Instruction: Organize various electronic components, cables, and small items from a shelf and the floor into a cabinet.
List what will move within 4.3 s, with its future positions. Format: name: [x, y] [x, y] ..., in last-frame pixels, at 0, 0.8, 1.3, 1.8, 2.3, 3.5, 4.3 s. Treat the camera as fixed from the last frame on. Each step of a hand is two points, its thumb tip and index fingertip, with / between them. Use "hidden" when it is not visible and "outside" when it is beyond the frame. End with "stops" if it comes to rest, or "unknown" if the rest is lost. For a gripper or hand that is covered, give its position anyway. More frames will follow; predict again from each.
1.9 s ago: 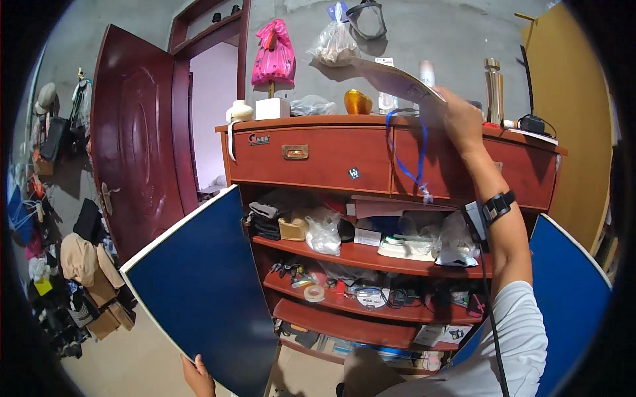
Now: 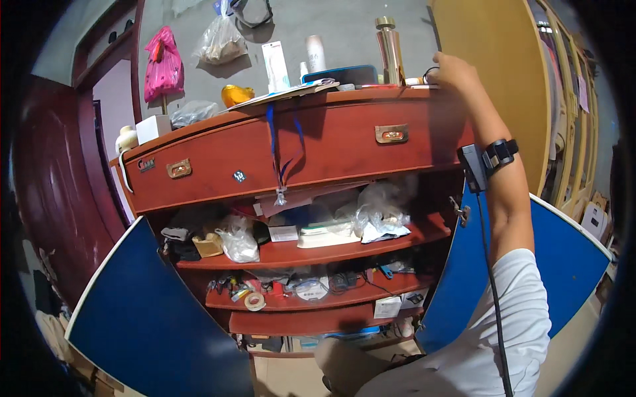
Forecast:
black power adapter with cable: [437, 75] [358, 71] [244, 305] [260, 348] [297, 364] [346, 281] [347, 280]
blue cabinet door: [149, 323] [155, 326] [153, 343] stops
left hand: outside/[157, 396] outside outside [267, 377]/[265, 367] [301, 376]/[293, 371] outside outside
right hand: [428, 76]/[439, 61] [376, 97]/[382, 74] [255, 297]/[247, 292] [265, 338]/[256, 340] [303, 353]/[299, 362] [343, 270]/[354, 268] [348, 270]/[348, 258]

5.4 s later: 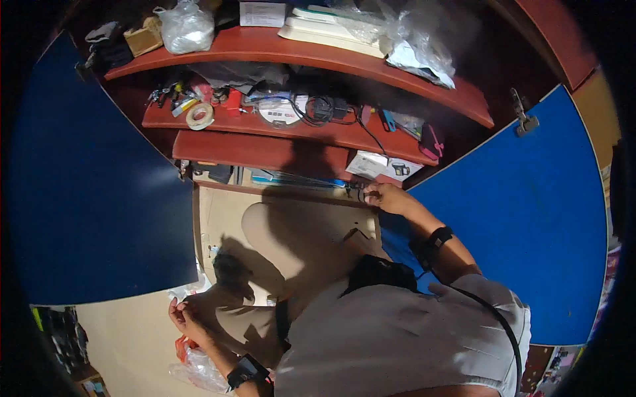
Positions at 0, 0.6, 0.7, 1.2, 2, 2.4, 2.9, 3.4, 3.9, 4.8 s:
blue cabinet door: [104, 189] [104, 189] [104, 189] [71, 202] [135, 122] [148, 111] [148, 102] [137, 118] [125, 147] [109, 165]
left hand: [185, 307]/[176, 300] [169, 312]/[152, 312] [153, 309]/[134, 316] [136, 290]/[141, 300] [235, 220]/[213, 226] [252, 194]/[222, 200] [257, 181]/[228, 190] [240, 204]/[215, 206] [222, 226]/[199, 220] [207, 243]/[196, 246]
right hand: [367, 200]/[366, 193] [359, 206]/[356, 200] [359, 203]/[352, 195] [355, 213]/[351, 206] [343, 228]/[337, 217] [347, 229]/[341, 219] [348, 228]/[343, 217] [361, 171]/[353, 164] [345, 232]/[338, 220] [372, 188]/[378, 166]

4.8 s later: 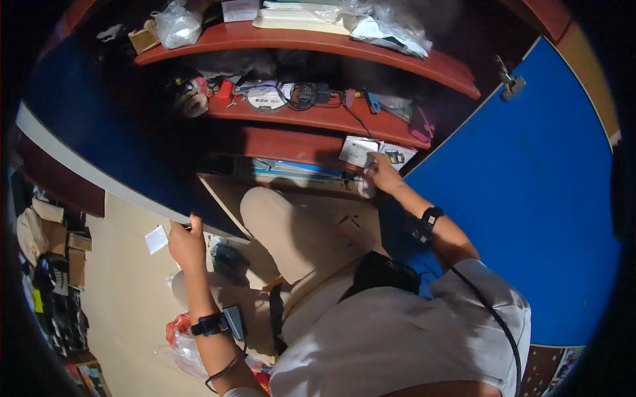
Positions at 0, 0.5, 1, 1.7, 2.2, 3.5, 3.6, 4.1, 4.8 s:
blue cabinet door: [114, 144] [122, 147] [98, 151] [101, 154] [92, 179] [80, 185] [81, 186] [94, 183] [160, 123]
stack of pink sheets: outside outside outside outside outside [273, 147] [279, 145] [284, 144] [247, 163]
left hand: [193, 216]/[184, 219] [195, 217]/[189, 222] [193, 224]/[186, 234] [186, 232]/[180, 243] [165, 247]/[161, 248] [164, 254]/[165, 261] [163, 254]/[164, 261] [165, 253]/[167, 259] [210, 211]/[195, 214]
right hand: [366, 174]/[373, 153] [371, 159]/[378, 148] [363, 154]/[371, 144] outside outside [309, 148]/[306, 142] [313, 148]/[311, 142] [304, 161]/[308, 154] [242, 206]/[228, 175]

